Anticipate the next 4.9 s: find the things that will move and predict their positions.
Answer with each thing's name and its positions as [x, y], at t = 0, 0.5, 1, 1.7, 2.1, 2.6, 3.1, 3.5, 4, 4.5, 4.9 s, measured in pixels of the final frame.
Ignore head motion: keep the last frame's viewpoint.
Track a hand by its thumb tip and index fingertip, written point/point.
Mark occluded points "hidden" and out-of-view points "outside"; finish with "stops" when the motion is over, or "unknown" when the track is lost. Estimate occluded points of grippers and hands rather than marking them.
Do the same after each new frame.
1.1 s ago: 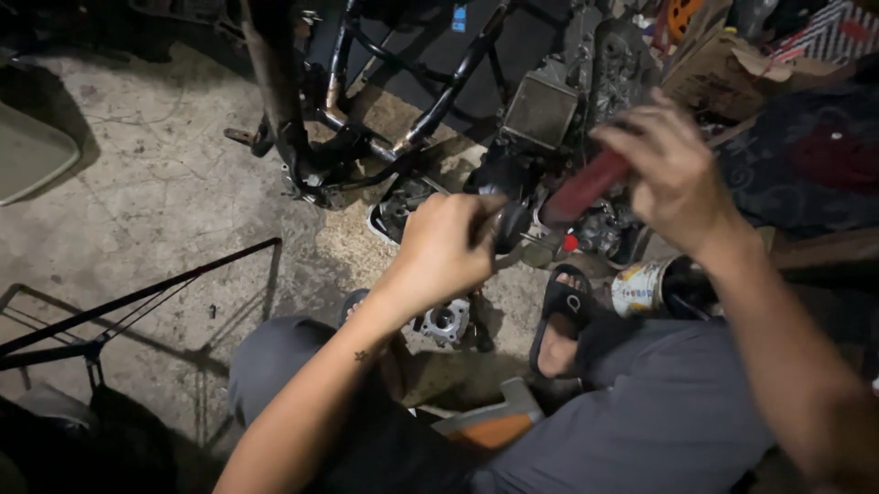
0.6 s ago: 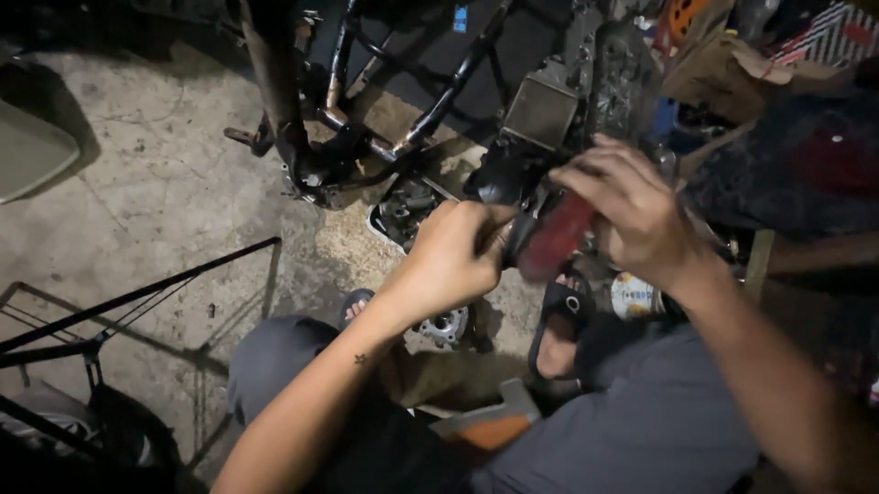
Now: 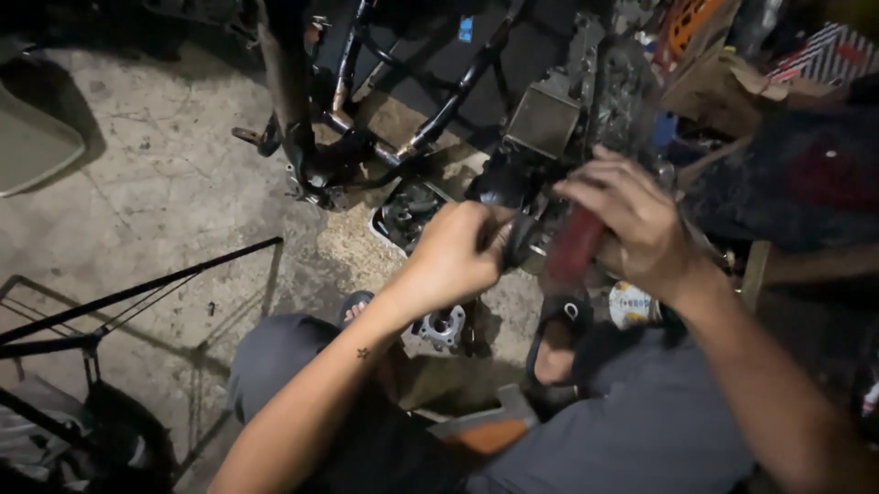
dark red flat bar tool: [580, 233] [611, 188] [588, 199] [604, 205] [578, 231] [703, 192] [676, 186] [662, 189] [658, 220] [709, 215] [717, 214]
round black engine part with metal pin: [516, 240] [527, 241] [522, 241] [527, 243] [527, 234] [527, 207] [531, 211] [547, 231] [551, 236] [536, 236] [541, 236]
left hand: [519, 240]/[519, 260] [508, 247]/[542, 238] [512, 236]/[530, 244] [524, 237]/[538, 252] [513, 234]/[529, 234] [518, 199]/[519, 219] [515, 205]/[521, 214] [540, 228]/[546, 227] [542, 232]/[559, 236] [523, 240]/[537, 256] [543, 230]/[554, 247]
right hand: [569, 223]/[553, 187] [625, 174]/[605, 143] [628, 162]/[591, 154] [597, 186]/[594, 155] [617, 204]/[564, 185] [601, 219]/[597, 190] [580, 218]/[582, 206] [563, 226]/[577, 205] [579, 238]/[588, 211] [607, 239]/[606, 204] [600, 240]/[602, 207]

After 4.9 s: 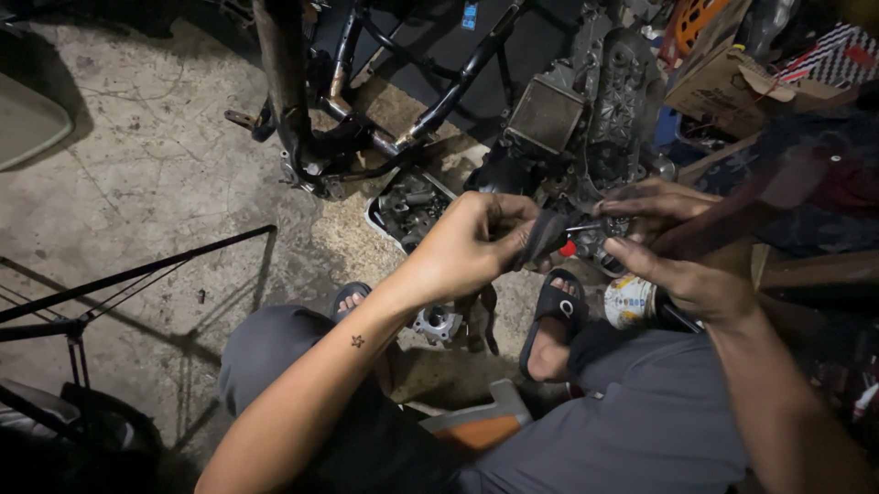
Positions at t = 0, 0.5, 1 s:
dark red flat bar tool: [728, 220] [693, 233] [673, 174]
round black engine part with metal pin: [544, 236] [555, 241] [560, 249]
left hand: [546, 230]/[557, 248] [555, 248]/[568, 252] [559, 252]/[552, 242]
right hand: [604, 242]/[607, 207] [584, 254]/[586, 219] [584, 244]/[593, 230]

